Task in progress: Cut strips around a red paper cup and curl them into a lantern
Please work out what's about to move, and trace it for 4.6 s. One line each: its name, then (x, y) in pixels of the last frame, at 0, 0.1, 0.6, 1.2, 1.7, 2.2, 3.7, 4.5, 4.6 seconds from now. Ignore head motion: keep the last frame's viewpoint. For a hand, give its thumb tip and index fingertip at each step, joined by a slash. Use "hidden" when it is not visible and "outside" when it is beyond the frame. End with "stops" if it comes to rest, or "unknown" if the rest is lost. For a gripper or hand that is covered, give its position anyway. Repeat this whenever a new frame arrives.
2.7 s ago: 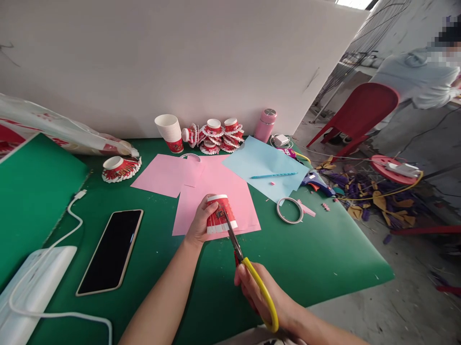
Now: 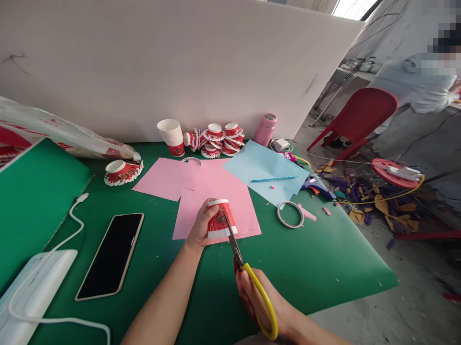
red paper cup: (221, 218) (221, 219) (222, 218) (215, 213) (219, 221) (219, 226) (220, 228) (238, 204) (239, 203)
scissors with red and yellow handles: (241, 265) (241, 265) (241, 266) (276, 216) (255, 179) (258, 165) stops
left hand: (220, 206)/(219, 205) (220, 205)/(219, 205) (218, 204)/(220, 202) (206, 197)/(217, 197) (209, 208)/(217, 205) (210, 211)/(220, 209) (211, 212)/(218, 210) (211, 214)/(217, 215) (220, 220)/(220, 222)
right hand: (241, 270)/(244, 294) (241, 268)/(245, 295) (235, 273)/(247, 293) (274, 228)/(283, 234) (259, 188)/(261, 182) (266, 168)/(263, 163) (234, 214)/(230, 195) (253, 195)/(243, 192) (254, 194)/(244, 192)

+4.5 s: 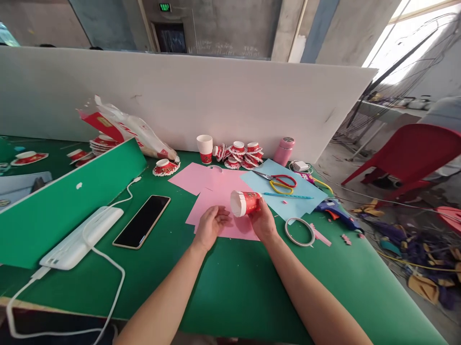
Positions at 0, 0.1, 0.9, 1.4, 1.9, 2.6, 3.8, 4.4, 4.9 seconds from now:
red paper cup: (246, 203) (246, 203) (238, 213) (248, 206) (245, 210) (249, 209) (240, 216) (241, 206) (245, 213)
left hand: (221, 204)/(225, 208) (226, 210)/(226, 212) (237, 214)/(237, 199) (249, 216)/(246, 195) (243, 211)/(248, 219) (249, 220)/(256, 197) (228, 204)/(236, 203) (239, 217)/(247, 203) (238, 212)/(249, 207)
right hand: (260, 196)/(252, 195) (261, 197)/(253, 195) (244, 207)/(235, 202) (256, 201)/(249, 197) (254, 202)/(246, 197) (252, 201)/(241, 200) (254, 203)/(244, 203) (254, 205)/(251, 196) (257, 202)/(249, 198)

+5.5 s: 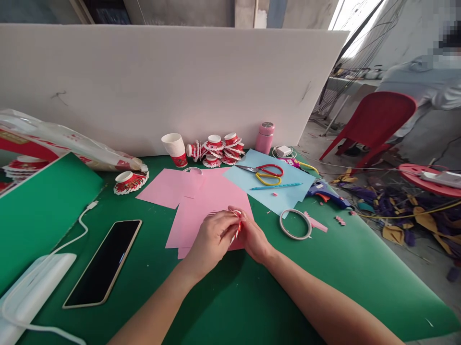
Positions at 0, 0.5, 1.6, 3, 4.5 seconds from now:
red paper cup: (237, 227) (239, 223) (235, 223) (225, 231) (217, 238)
left hand: (239, 223)/(247, 222) (239, 228)/(243, 205) (235, 232)/(233, 204) (249, 240)/(234, 203) (177, 219)/(180, 207)
right hand: (240, 212)/(230, 208) (240, 206)/(228, 206) (239, 210)/(223, 216) unknown

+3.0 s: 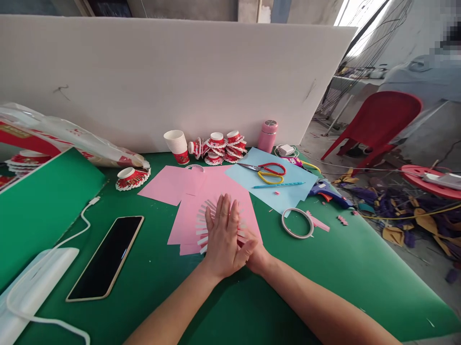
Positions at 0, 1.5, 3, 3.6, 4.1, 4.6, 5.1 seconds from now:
red paper cup: (228, 228) (219, 236) (233, 238) (259, 204) (274, 194) (278, 202) (303, 206)
left hand: (252, 237)/(237, 200) (179, 216)/(183, 203) (230, 244)/(239, 232) (208, 215)/(196, 200) (265, 292)/(257, 246) (264, 323)/(243, 266) (218, 278)/(200, 243)

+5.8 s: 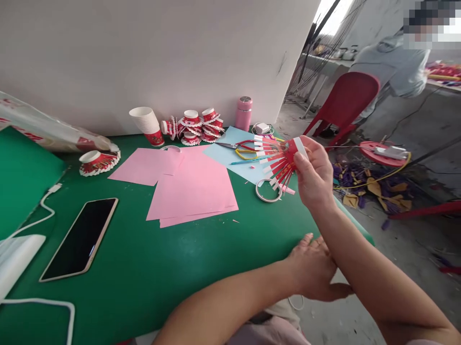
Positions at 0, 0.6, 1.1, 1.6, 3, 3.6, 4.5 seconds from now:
red paper cup: (283, 159) (274, 151) (289, 141) (269, 145) (200, 204) (196, 200) (194, 200)
left hand: (349, 284)/(337, 238) (355, 308)/(338, 259) (334, 263)/(315, 223) (369, 313)/(354, 286) (203, 209)/(207, 196) (198, 207)/(193, 181) (200, 208)/(190, 183)
right hand: (296, 154)/(299, 138) (287, 144)/(286, 129) (304, 130)/(300, 119) (281, 137)/(279, 127) (174, 185)/(172, 173) (177, 178)/(172, 172) (191, 206)/(181, 186)

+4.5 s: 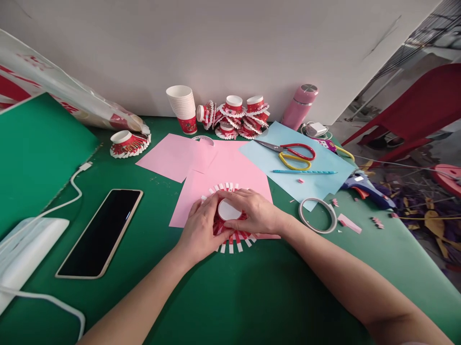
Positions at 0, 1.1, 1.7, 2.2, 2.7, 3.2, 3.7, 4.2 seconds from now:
left hand: (231, 225)/(225, 192) (233, 224)/(223, 192) (224, 233)/(220, 210) (225, 231)/(215, 213) (242, 262)/(247, 245) (244, 262)/(249, 249) (234, 250)/(241, 244) (225, 218)/(227, 201)
right hand: (224, 224)/(215, 195) (232, 220)/(220, 193) (229, 223)/(216, 202) (233, 222)/(220, 197) (232, 222)/(222, 196) (253, 183)/(243, 168) (234, 220)/(223, 202) (234, 223)/(225, 198)

